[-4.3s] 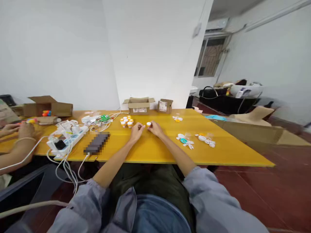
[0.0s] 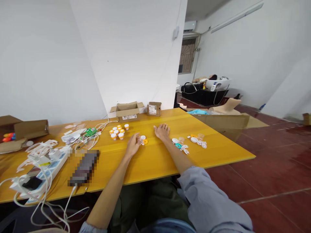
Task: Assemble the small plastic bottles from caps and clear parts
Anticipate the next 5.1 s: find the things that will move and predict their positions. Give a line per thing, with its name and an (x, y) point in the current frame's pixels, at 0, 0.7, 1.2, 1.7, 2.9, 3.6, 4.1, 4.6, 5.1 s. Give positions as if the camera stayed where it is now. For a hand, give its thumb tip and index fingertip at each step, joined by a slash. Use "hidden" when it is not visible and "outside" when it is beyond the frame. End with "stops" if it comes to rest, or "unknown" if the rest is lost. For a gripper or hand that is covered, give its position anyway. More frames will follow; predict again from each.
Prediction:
left hand: (141, 139)/(140, 134) (142, 140)/(144, 135) (142, 140)/(145, 137) (142, 141)/(144, 136) (138, 142)/(140, 135) (136, 143)/(139, 134) (133, 143)/(135, 135) (134, 143)/(137, 136) (136, 144)/(138, 136)
right hand: (155, 127)/(161, 125) (152, 133)/(154, 131) (153, 142)/(146, 138) (155, 145)/(144, 141) (147, 144)/(145, 146) (146, 144)/(144, 145) (147, 142)/(144, 144) (144, 141)/(137, 141) (146, 138)/(141, 139)

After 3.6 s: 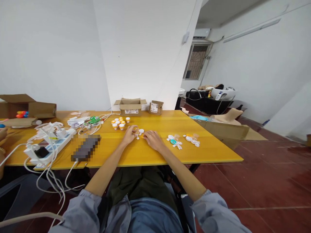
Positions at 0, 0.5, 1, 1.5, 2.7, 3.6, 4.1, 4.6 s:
right hand: (144, 137)/(142, 138) (145, 136)/(141, 138) (142, 134)/(135, 134) (144, 132)/(139, 132) (142, 138)/(141, 138) (137, 141)/(137, 140) (139, 139)/(138, 140) (142, 138)/(142, 139)

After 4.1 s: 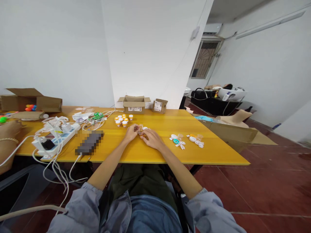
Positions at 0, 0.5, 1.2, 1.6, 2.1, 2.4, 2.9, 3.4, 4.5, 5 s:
left hand: (139, 131)/(139, 129) (140, 131)/(140, 131) (140, 131)/(139, 132) (140, 131)/(141, 131) (140, 134)/(143, 133) (140, 134)/(144, 133) (142, 134)/(143, 135) (143, 133)/(143, 133) (145, 134)/(145, 136) (144, 134)/(145, 136)
right hand: (141, 137)/(140, 138) (144, 135)/(144, 137) (146, 132)/(144, 134) (145, 131)/(142, 133) (146, 133)/(142, 132) (148, 133)/(143, 132) (148, 133)/(145, 133) stops

